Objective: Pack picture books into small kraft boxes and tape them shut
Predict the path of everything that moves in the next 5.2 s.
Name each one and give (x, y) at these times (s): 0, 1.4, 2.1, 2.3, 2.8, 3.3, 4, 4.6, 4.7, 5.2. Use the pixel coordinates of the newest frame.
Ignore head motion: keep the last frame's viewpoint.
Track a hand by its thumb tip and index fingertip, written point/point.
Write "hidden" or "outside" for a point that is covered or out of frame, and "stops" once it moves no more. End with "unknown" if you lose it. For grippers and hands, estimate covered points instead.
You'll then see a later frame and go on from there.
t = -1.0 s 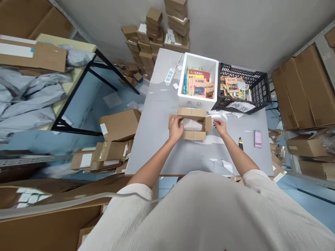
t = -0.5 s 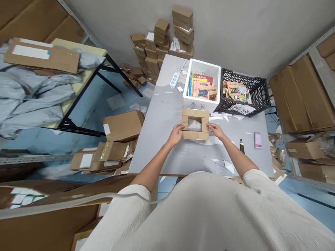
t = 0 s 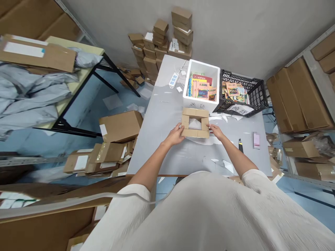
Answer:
open kraft box with white label: (195, 123) (192, 130) (137, 146) (108, 151) (125, 183) stops
left hand: (185, 137)/(185, 127) (181, 145)/(183, 141) (130, 175)/(128, 167) (106, 183)/(100, 175) (101, 198)/(95, 187) (111, 221)/(103, 213) outside outside outside outside
right hand: (208, 124)/(206, 126) (205, 140)/(204, 137) (154, 156)/(152, 149) (128, 160)/(126, 149) (125, 167)/(123, 166) (121, 192)/(118, 193) (88, 250)/outside outside (108, 249)/outside (130, 234)/(129, 233)

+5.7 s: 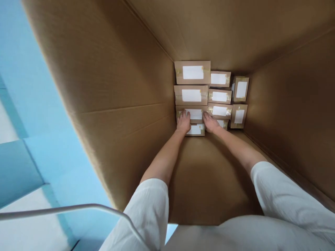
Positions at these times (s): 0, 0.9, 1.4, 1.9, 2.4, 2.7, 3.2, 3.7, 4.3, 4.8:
taped kraft box with white labels: (193, 114) (206, 117) (231, 115) outside outside outside outside outside stops
left hand: (190, 123)/(189, 112) (198, 130)/(202, 113) (209, 125)/(223, 105) (279, 128)/outside (322, 174)/outside (307, 181)/(322, 181) (309, 181)/(320, 180) (296, 148)/(311, 136) (210, 121)/(216, 107) (195, 122)/(197, 117)
right hand: (205, 126)/(201, 114) (211, 129)/(213, 108) (231, 131)/(241, 106) (292, 148)/outside (311, 187)/outside (296, 195)/(321, 195) (300, 194)/(314, 193) (305, 165)/(317, 153) (248, 136)/(243, 125) (219, 132)/(215, 129)

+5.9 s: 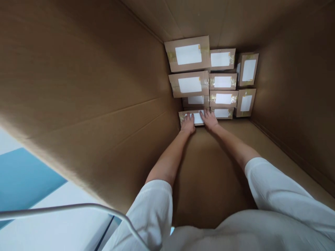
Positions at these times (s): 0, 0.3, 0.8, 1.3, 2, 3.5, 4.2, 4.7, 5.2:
small taped kraft box with white labels: (194, 119) (197, 119) (208, 126) (266, 160) outside outside stops
left hand: (194, 127)/(192, 114) (194, 128)/(194, 113) (200, 133)/(207, 110) (230, 154)/(282, 124) outside outside (205, 124)/(207, 105) (190, 107)/(189, 90) (190, 99)/(188, 75)
right hand: (203, 123)/(199, 112) (208, 127)/(201, 113) (221, 135)/(214, 118) (259, 168)/(280, 145) outside outside (258, 149)/(258, 131) (217, 112)/(213, 100) (207, 104)/(204, 93)

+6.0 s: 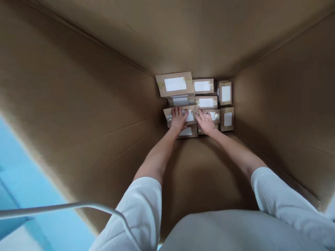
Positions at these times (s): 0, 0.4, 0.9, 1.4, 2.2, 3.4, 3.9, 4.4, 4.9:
larger taped kraft box with white labels: (183, 116) (197, 127) (225, 147) outside outside outside outside outside outside
left hand: (188, 127)/(187, 110) (194, 139)/(200, 121) (199, 162)/(227, 141) (308, 206)/outside outside outside outside outside outside
right hand: (198, 126)/(194, 114) (206, 139)/(203, 123) (232, 169)/(237, 147) (328, 231)/outside (331, 227)/outside outside outside outside outside

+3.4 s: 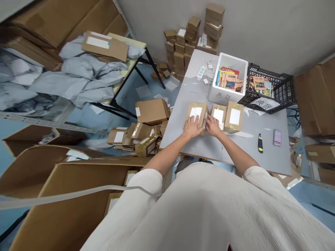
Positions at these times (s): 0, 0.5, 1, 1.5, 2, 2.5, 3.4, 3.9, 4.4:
small taped kraft box with white labels: (218, 116) (218, 116) (218, 116) (218, 116) (217, 116) (208, 115) (199, 116) stops
larger taped kraft box with white labels: (195, 116) (188, 116) (181, 115) (179, 113) stops
left hand: (203, 127)/(198, 116) (179, 123)/(179, 115) (178, 126)/(180, 118) (188, 126)/(192, 118) (209, 132)/(215, 124) (195, 126)/(197, 117) (184, 128)/(187, 116) (201, 129)/(206, 120) (226, 134)/(230, 125)
right hand: (207, 126)/(203, 119) (193, 130)/(193, 122) (187, 126)/(187, 118) (200, 126)/(199, 120) (218, 129)/(217, 124) (205, 127)/(205, 119) (199, 131)/(201, 124) (217, 129)/(218, 123) (234, 131)/(235, 125)

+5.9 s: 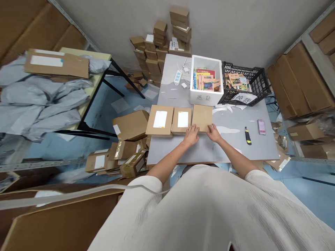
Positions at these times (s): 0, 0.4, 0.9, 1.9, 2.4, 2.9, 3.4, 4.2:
taped kraft box with white labels: (202, 119) (206, 120) (228, 126) (228, 127) (228, 131) (230, 134) (233, 128) (232, 131)
left hand: (196, 136)/(199, 130) (202, 131)/(201, 125) (225, 137)/(223, 132) (226, 142)/(226, 138) (221, 136)/(222, 132) (224, 132)/(221, 124) (226, 124)/(220, 119) (224, 133)/(220, 127)
right hand: (207, 133)/(207, 126) (211, 134)/(211, 127) (234, 138)/(233, 133) (232, 126)/(233, 121) (239, 135)/(241, 131) (244, 135)/(245, 129) (247, 125)/(247, 121) (245, 132)/(244, 130)

